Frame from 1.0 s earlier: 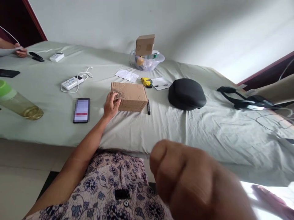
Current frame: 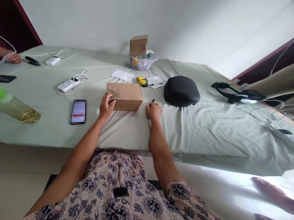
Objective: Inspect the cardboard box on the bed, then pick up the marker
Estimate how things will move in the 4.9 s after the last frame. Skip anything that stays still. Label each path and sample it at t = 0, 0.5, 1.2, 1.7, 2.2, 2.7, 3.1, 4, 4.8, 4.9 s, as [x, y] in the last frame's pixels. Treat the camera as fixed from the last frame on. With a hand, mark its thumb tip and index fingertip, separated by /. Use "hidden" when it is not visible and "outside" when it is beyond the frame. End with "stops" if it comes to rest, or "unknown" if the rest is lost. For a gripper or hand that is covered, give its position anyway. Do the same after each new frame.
brown cardboard box with scribbles: [124, 97] [125, 97] [121, 97] [124, 94] [123, 95] [123, 95] [123, 95] [123, 95] [127, 91] [127, 91]
left hand: [115, 101]/[113, 97] [114, 100]/[112, 95] [108, 98]/[104, 91] [123, 108]/[119, 97] [114, 102]/[116, 97] [112, 100]/[114, 97] [114, 101]/[114, 97] [113, 100]/[114, 96] [116, 101]/[113, 96] [118, 103]/[113, 95]
right hand: [148, 107]/[148, 104] [138, 100]/[139, 94] [129, 107]/[128, 100] [126, 105]/[126, 100] [134, 101]/[134, 101] [130, 104]/[130, 99] [131, 103]/[130, 99] [130, 104]/[132, 95] [133, 102]/[139, 92] [132, 102]/[138, 92]

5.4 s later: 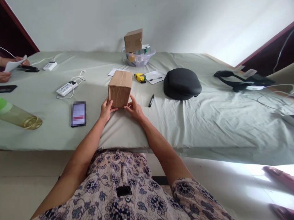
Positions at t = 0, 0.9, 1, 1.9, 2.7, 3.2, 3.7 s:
brown cardboard box with scribbles: [120, 89] [118, 88] [118, 88] [121, 88] [120, 92] [122, 96] [125, 96]
left hand: [113, 99]/[112, 97] [123, 106]/[103, 93] [123, 106]/[102, 93] [112, 101]/[106, 90] [107, 104]/[102, 92] [104, 97]/[102, 99] [112, 101]/[102, 90]
right hand: [123, 107]/[129, 94] [119, 108]/[122, 98] [119, 108]/[121, 98] [135, 98]/[139, 93] [135, 99]/[135, 100] [138, 96]/[141, 103] [135, 98]/[141, 89]

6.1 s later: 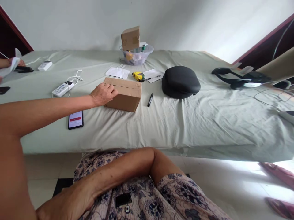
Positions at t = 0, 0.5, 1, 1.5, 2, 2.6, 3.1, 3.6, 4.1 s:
left hand: [113, 97]/[115, 96] [116, 93]/[117, 96] [113, 91]/[117, 93] [119, 99]/[117, 92] [133, 109]/[123, 92] [125, 110]/[118, 96] [113, 102]/[111, 96] [111, 102]/[107, 97] [109, 101]/[107, 98]

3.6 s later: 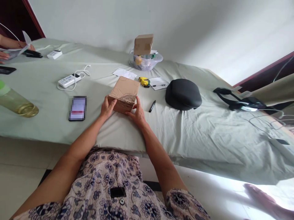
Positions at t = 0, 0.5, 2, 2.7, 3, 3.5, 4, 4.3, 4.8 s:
brown cardboard box with scribbles: [124, 95] [123, 93] [133, 95] [131, 97] [126, 95] [120, 93] [120, 92] [123, 91] [126, 89]
left hand: [116, 100]/[112, 95] [113, 99]/[111, 95] [124, 110]/[114, 91] [116, 102]/[113, 92] [111, 98]/[110, 92] [104, 94]/[104, 90] [115, 101]/[105, 89] [125, 107]/[116, 90] [127, 106]/[124, 93]
right hand: [125, 112]/[136, 96] [128, 111]/[133, 97] [134, 105]/[135, 101] [152, 99]/[150, 97] [142, 100]/[142, 99] [131, 106]/[138, 107] [125, 111]/[129, 113] [132, 105]/[130, 107] [125, 101]/[129, 95]

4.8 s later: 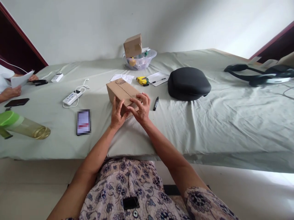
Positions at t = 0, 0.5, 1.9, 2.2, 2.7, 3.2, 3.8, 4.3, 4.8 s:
black marker: [156, 103] [156, 103] [156, 103] [156, 103] [156, 103] [155, 104] [154, 101] [144, 111] [148, 111]
left hand: [128, 111]/[123, 100] [126, 111]/[121, 100] [123, 111]/[117, 98] [122, 111]/[116, 98] stops
right hand: [126, 106]/[129, 100] [139, 98]/[139, 94] [135, 101]/[135, 93] [134, 101]/[134, 94] [131, 104]/[133, 94] [155, 103]/[152, 100] [151, 102]/[152, 98] [143, 110]/[142, 110] [147, 108]/[144, 110]

